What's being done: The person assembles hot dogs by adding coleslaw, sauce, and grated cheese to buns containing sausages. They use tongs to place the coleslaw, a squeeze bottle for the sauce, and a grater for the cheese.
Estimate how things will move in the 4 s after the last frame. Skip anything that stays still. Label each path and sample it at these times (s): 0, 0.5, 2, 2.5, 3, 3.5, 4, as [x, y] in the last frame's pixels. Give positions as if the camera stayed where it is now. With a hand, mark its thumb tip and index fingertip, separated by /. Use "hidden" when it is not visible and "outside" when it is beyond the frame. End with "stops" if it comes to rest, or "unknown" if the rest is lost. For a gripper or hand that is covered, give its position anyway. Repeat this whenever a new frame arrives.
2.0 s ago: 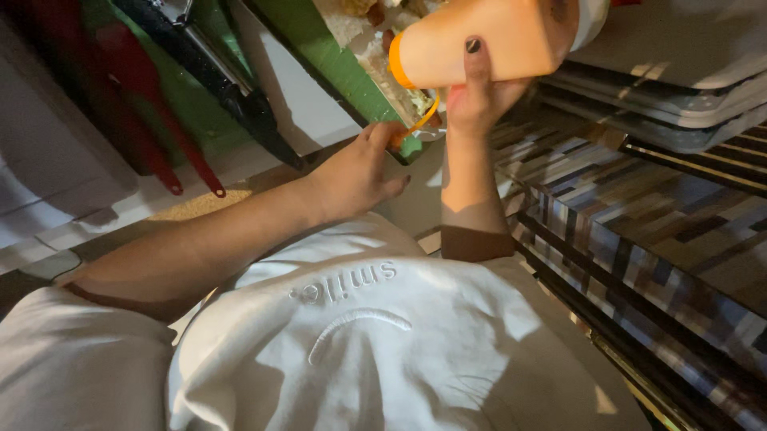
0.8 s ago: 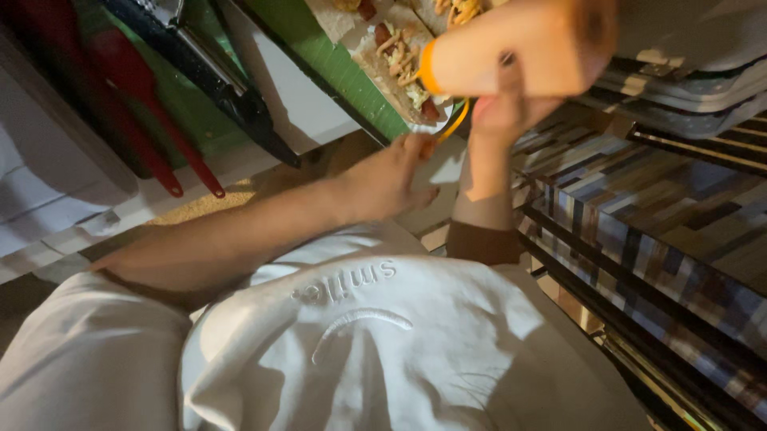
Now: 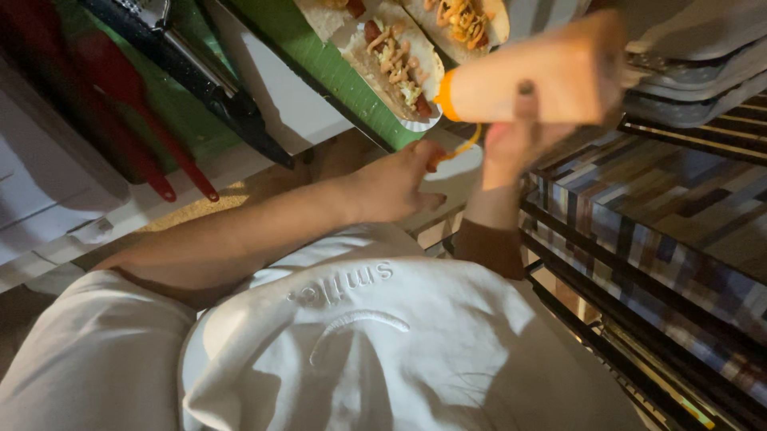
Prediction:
orange sauce squeeze bottle: [531, 79] [517, 93] hidden hidden outside outside outside
left hand: [438, 207]/[438, 159] [428, 209]/[425, 160] [336, 49]/outside [352, 44]/outside [364, 71]/[346, 19] [368, 79]/[361, 34] [369, 100]/[364, 60]
right hand: [525, 104]/[612, 72] [504, 106]/[558, 80] unknown

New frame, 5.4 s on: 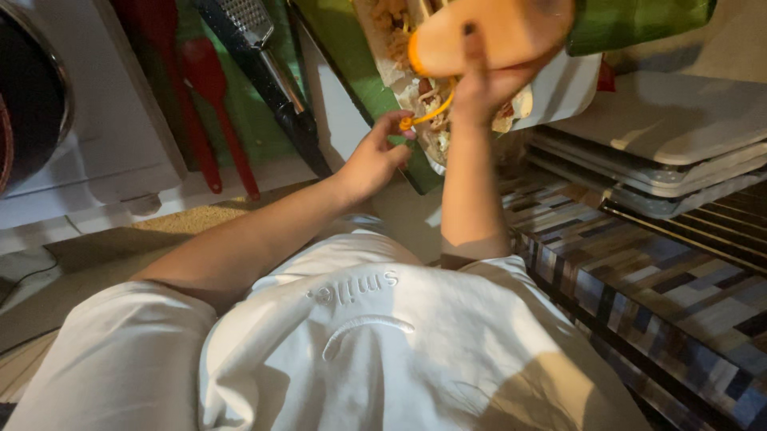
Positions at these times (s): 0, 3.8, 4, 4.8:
orange sauce squeeze bottle: [491, 34] outside hidden hidden
green tray of hot dogs: [401, 84] [401, 84] [401, 84] [408, 64]
left hand: [408, 152]/[412, 114] [234, 127]/[189, 69] [232, 93]/[233, 43] outside
right hand: [471, 34]/[565, 14] outside [281, 2]/outside [474, 140]/[453, 126]

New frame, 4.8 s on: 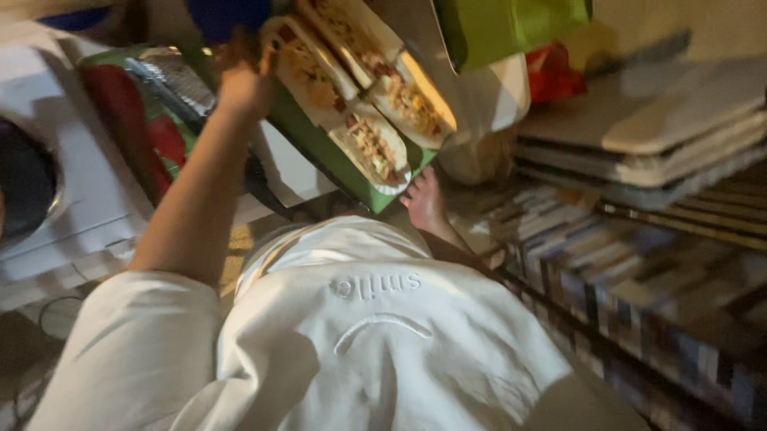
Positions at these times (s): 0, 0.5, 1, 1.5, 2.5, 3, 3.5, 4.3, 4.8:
green tray of hot dogs: [348, 105] [362, 100] [343, 103] stops
black smartphone: hidden hidden outside outside [491, 81] [477, 88] [458, 99] stops
clear container with pale block: outside outside outside outside outside outside outside outside [75, 2]
left hand: [279, 44]/[245, 20] [301, 90]/[264, 78] [283, 123]/[238, 87] [92, 220]/[53, 157] [215, 121]/[218, 69] [42, 19]/outside unknown
right hand: [429, 159]/[412, 151] [456, 113]/[447, 111] [330, 117]/[303, 77] outside [467, 84]/[518, 56] [448, 57]/[476, 34] unknown

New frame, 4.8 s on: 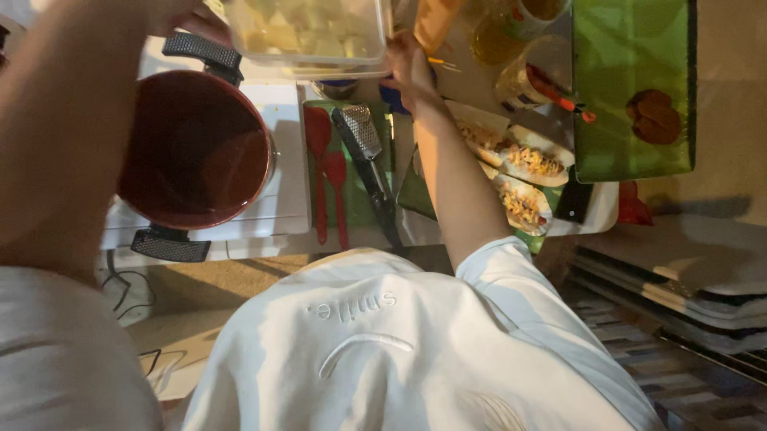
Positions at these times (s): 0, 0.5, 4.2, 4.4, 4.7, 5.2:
black tongs: [372, 186] [372, 186] [372, 186] [372, 186] [352, 176] [342, 177]
clear container of cheese cubes: [309, 30] [339, 22] hidden hidden hidden hidden
yellow cheese cube: hidden hidden [548, 145] [551, 149] [582, 153] [550, 166]
left hand: outside [324, 33]/outside unknown
right hand: [388, 20]/[387, 24] [375, 42]/[384, 5] [581, 151]/[541, 125] [589, 150]/[552, 124] [615, 158]/[576, 138] [583, 167]/[545, 153]

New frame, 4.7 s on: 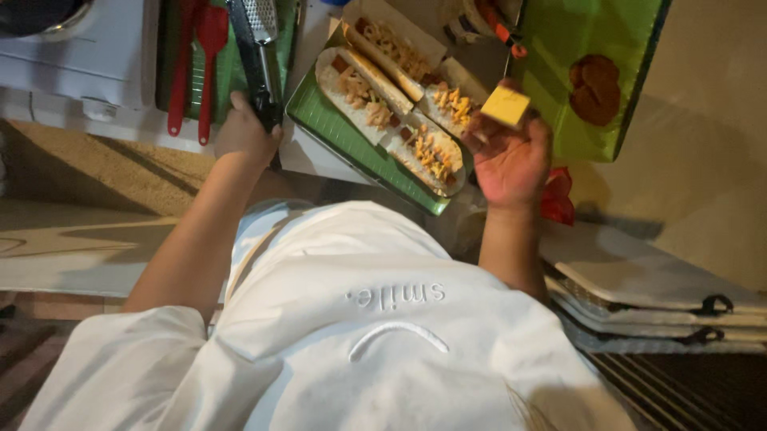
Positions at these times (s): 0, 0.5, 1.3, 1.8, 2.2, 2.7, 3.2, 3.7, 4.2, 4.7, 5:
metal hand grater: [262, 26] [262, 26] [262, 54] [331, 73] [320, 74] [363, 86] [393, 67] [391, 59] [399, 56] [405, 55] [398, 60]
black tongs: [252, 72] [231, 64] [263, 147] stops
yellow cheese cube: [506, 105] [470, 114] [463, 126] [368, 76] [380, 60] [378, 83] [394, 59] hidden hidden hidden hidden
left hand: [278, 127]/[241, 99] [245, 115]/[211, 85] [259, 102]/[237, 95] [304, 137]/[338, 131] [336, 148]/[334, 136] [404, 149]/[391, 129] [434, 128]/[425, 112] [433, 115]/[424, 100] [444, 112]/[435, 100] [448, 116]/[437, 102] [441, 116]/[431, 97]
right hand: [536, 119]/[505, 86] [503, 123]/[470, 98] [483, 139]/[474, 109] [370, 104]/[344, 76] [377, 69]/[377, 28] [369, 81]/[377, 64] [392, 39]/[397, 37] [364, 39]/[368, 36] [381, 52]/[371, 41] [369, 20]/outside [367, 51]/[346, 26]

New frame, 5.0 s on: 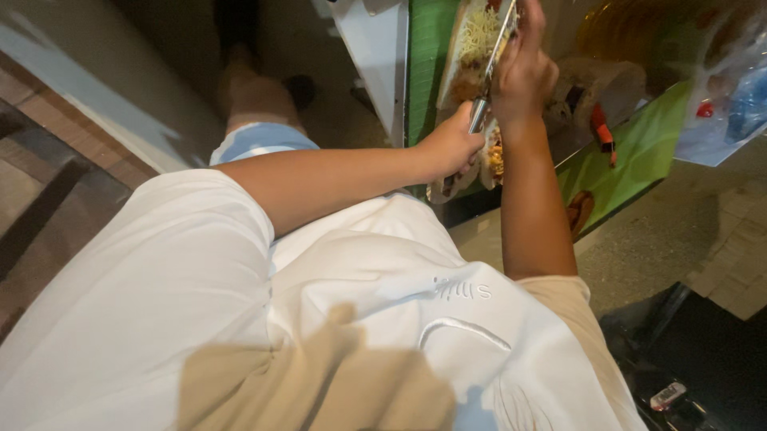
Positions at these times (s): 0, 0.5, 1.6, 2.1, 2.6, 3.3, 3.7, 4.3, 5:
metal hand grater: [496, 57] [483, 63] [495, 58] [491, 57] [498, 69] [501, 64] [504, 56] [496, 74] [516, 58]
yellow cheese cube: hidden hidden [500, 49] [498, 34] [504, 29] [505, 30] [503, 67] [504, 52] [528, 12]
left hand: [481, 136]/[486, 114] [466, 144]/[472, 123] [505, 128]/[500, 115] [503, 120]/[497, 107] [500, 138]/[497, 124] [512, 134]/[509, 120] [502, 140]/[503, 124] [499, 149]/[504, 129] [514, 131]/[510, 117]
right hand: [513, 27]/outside [501, 32]/outside [504, 57]/[510, 42] [500, 40]/[502, 26] [503, 31]/[507, 20] [508, 31]/[512, 13] [501, 79]/[503, 71] [505, 64]/[503, 61] [526, 31]/[527, 20]

